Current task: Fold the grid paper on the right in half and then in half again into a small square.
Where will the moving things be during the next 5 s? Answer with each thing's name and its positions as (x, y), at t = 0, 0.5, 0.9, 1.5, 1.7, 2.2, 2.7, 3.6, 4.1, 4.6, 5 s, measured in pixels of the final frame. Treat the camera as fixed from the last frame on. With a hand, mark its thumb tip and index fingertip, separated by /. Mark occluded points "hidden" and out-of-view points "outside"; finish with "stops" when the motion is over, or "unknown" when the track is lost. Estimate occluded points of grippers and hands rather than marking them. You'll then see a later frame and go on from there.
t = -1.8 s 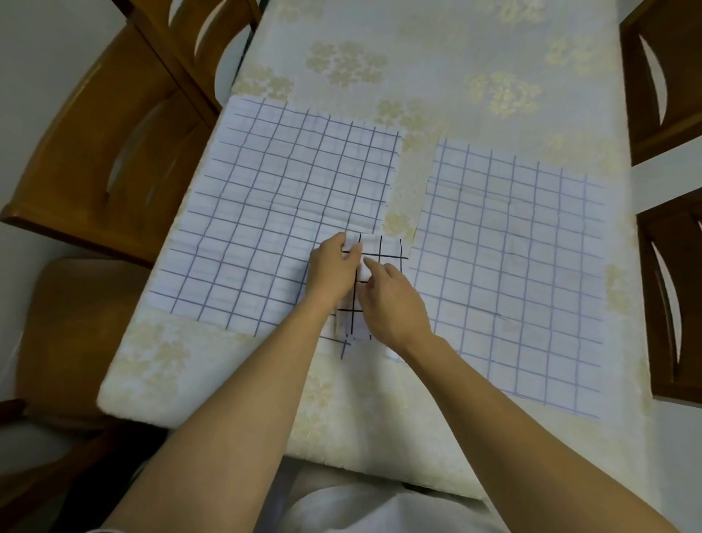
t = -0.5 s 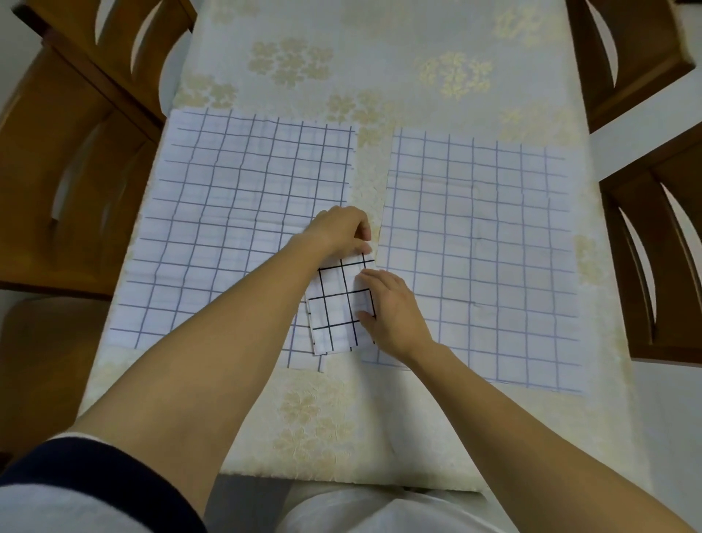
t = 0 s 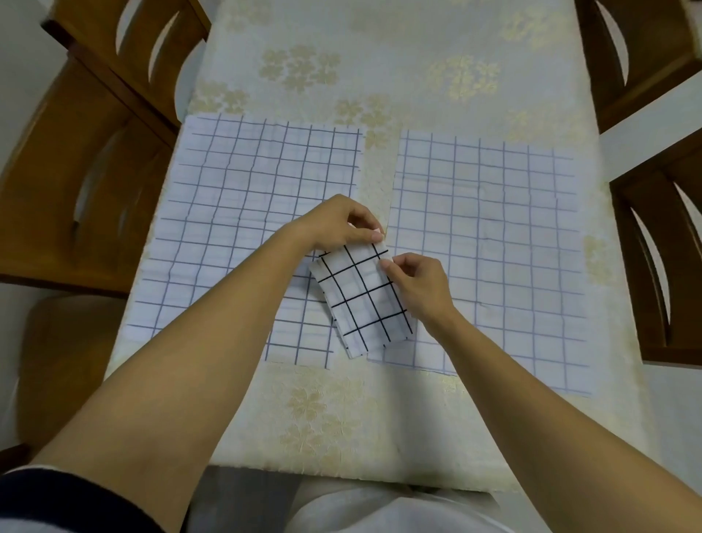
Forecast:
small folded white grid paper: (363, 297) (371, 290) (390, 289) (389, 289) (386, 286) (386, 288) (383, 282) (385, 282) (382, 287) (394, 290) (396, 295)
left hand: (381, 238)/(380, 236) (357, 226)/(349, 231) (344, 248)/(341, 253) (341, 247)/(336, 236) (369, 276)/(376, 249) (378, 282)/(374, 246) (374, 272)/(364, 236) (373, 275)/(368, 240) (379, 273)/(366, 234) (370, 271)/(361, 240) (378, 260)/(371, 248)
right hand: (382, 258)/(384, 272) (401, 260)/(407, 283) (429, 250)/(428, 258) (439, 256)/(445, 248) (397, 265)/(394, 246) (388, 281)/(394, 250) (387, 271)/(398, 238) (387, 280)/(402, 247) (388, 274)/(407, 240) (427, 266)/(432, 247) (417, 264)/(428, 261)

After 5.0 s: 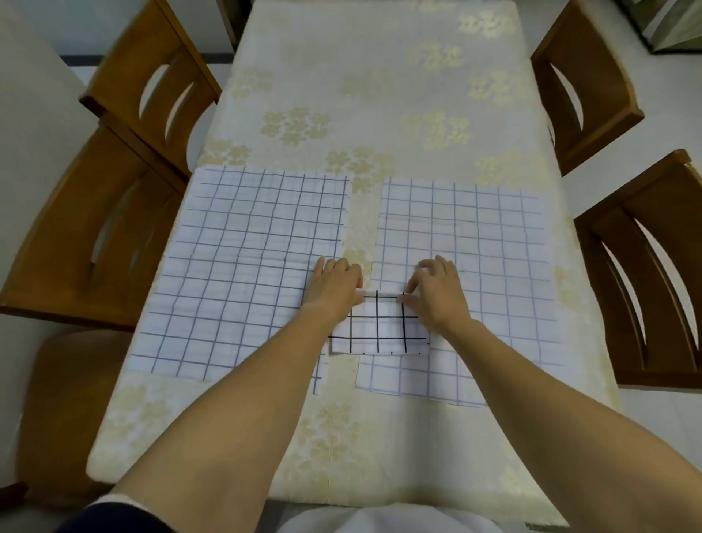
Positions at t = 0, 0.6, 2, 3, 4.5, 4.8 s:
small folded white grid paper: (381, 323) (373, 321) outside outside outside outside
left hand: (363, 291)/(357, 280) (330, 295)/(330, 296) outside outside outside outside
right hand: (399, 294)/(409, 291) (407, 288)/(416, 292) outside outside outside outside

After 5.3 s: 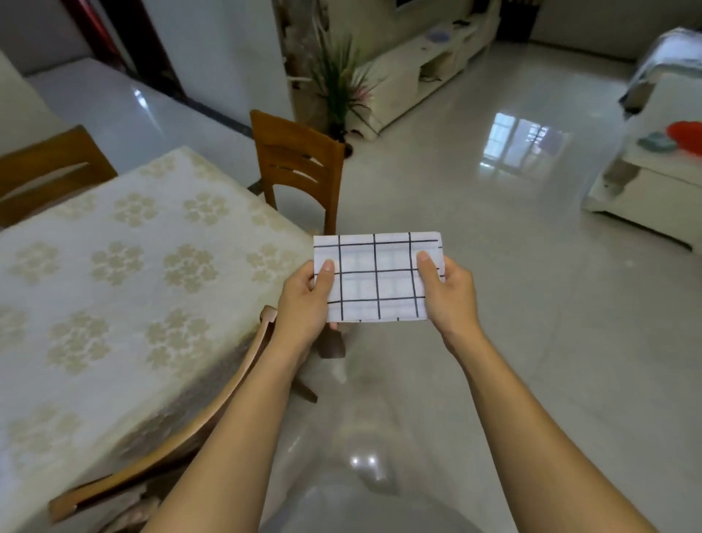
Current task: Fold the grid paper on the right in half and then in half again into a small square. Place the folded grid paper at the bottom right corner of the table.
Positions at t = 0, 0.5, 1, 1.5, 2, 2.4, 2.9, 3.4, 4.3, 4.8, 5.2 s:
small folded white grid paper: (377, 277) (347, 204) (269, 196) (238, 219) (220, 239) (253, 271) (262, 271) (263, 272) (264, 272) (259, 277) (254, 262)
left hand: (327, 261)/(339, 263) (300, 174)/(311, 178) (234, 180)/(249, 184) (221, 209)/(232, 210) (185, 240)/(186, 239) (214, 271)/(213, 268) (226, 272)/(226, 274) (227, 271)/(228, 272) (252, 257)/(231, 249) (248, 275)/(221, 265) (223, 278)/(204, 281)
right hand: (423, 255)/(409, 261) (369, 166)/(365, 171) (285, 151)/(281, 156) (254, 168)/(273, 174) (232, 197)/(249, 195) (261, 237)/(270, 235) (266, 233)/(280, 232) (275, 235)/(281, 236) (262, 253)/(246, 239) (266, 254)/(251, 235) (231, 254)/(223, 256)

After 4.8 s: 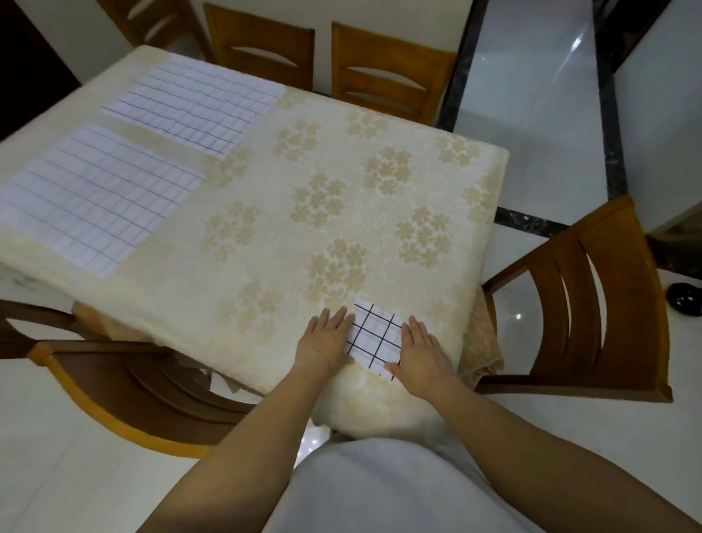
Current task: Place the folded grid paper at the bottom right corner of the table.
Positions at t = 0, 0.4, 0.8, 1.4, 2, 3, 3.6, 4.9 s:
left hand: (348, 350)/(348, 309) (279, 369)/(269, 345) (114, 476)/(95, 448) outside outside outside outside (46, 19)/(60, 23)
right hand: (386, 359)/(407, 319) (335, 342)/(333, 329) (203, 414)/(199, 400) outside outside outside outside (62, 43)/(76, 51)

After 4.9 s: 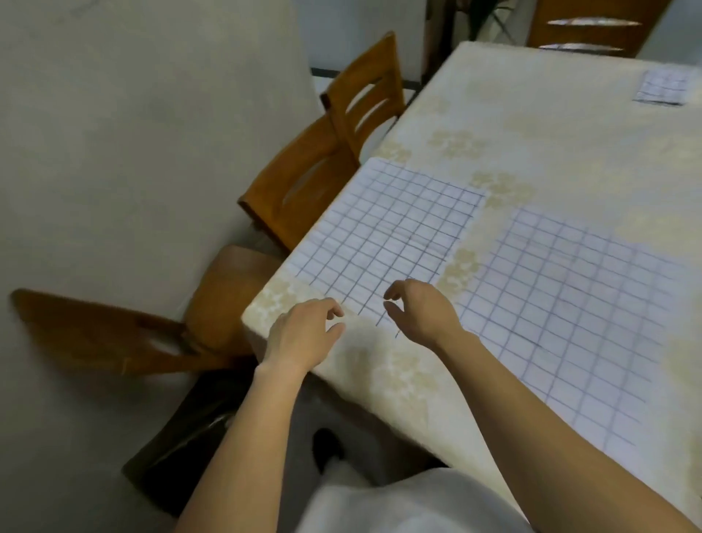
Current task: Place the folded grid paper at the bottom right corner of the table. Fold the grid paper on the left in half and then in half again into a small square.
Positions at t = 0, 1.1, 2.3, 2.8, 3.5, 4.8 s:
white grid paper with black lines: (386, 236) (378, 234) (399, 257) (457, 304) (516, 321) (522, 328)
left hand: (342, 320)/(340, 309) (359, 284)/(358, 279) (445, 288)/(442, 292) (484, 322)/(478, 308) (518, 327)/(525, 290) (511, 259)/(510, 235)
right hand: (387, 302)/(386, 296) (410, 299)/(410, 308) (481, 305)/(473, 312) (568, 328)/(565, 334) (649, 338)/(657, 347) (562, 280)/(585, 265)

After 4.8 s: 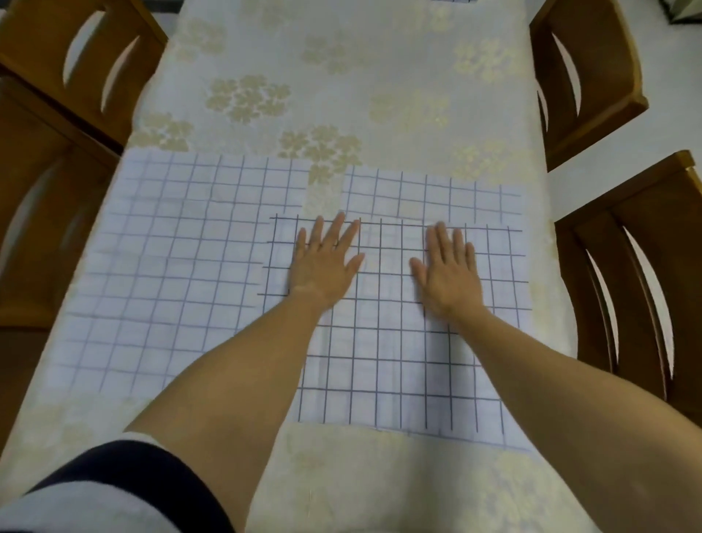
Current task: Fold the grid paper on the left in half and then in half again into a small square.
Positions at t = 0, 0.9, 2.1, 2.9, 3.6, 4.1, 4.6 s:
white grid paper with black lines: (395, 319) (400, 329) (390, 326) (387, 326) (324, 334) (322, 328) (325, 324)
left hand: (357, 251)/(347, 218) (369, 363)/(351, 320) (396, 323)/(385, 284) (391, 319)/(385, 282) (270, 302)/(318, 300) (229, 330)/(280, 335) (315, 344)/(307, 307)
right hand: (417, 258)/(435, 229) (413, 372)/(430, 333) (552, 320)/(553, 330) (500, 293)/(472, 282) (320, 285)/(344, 244) (385, 349)/(407, 339) (387, 362)/(393, 367)

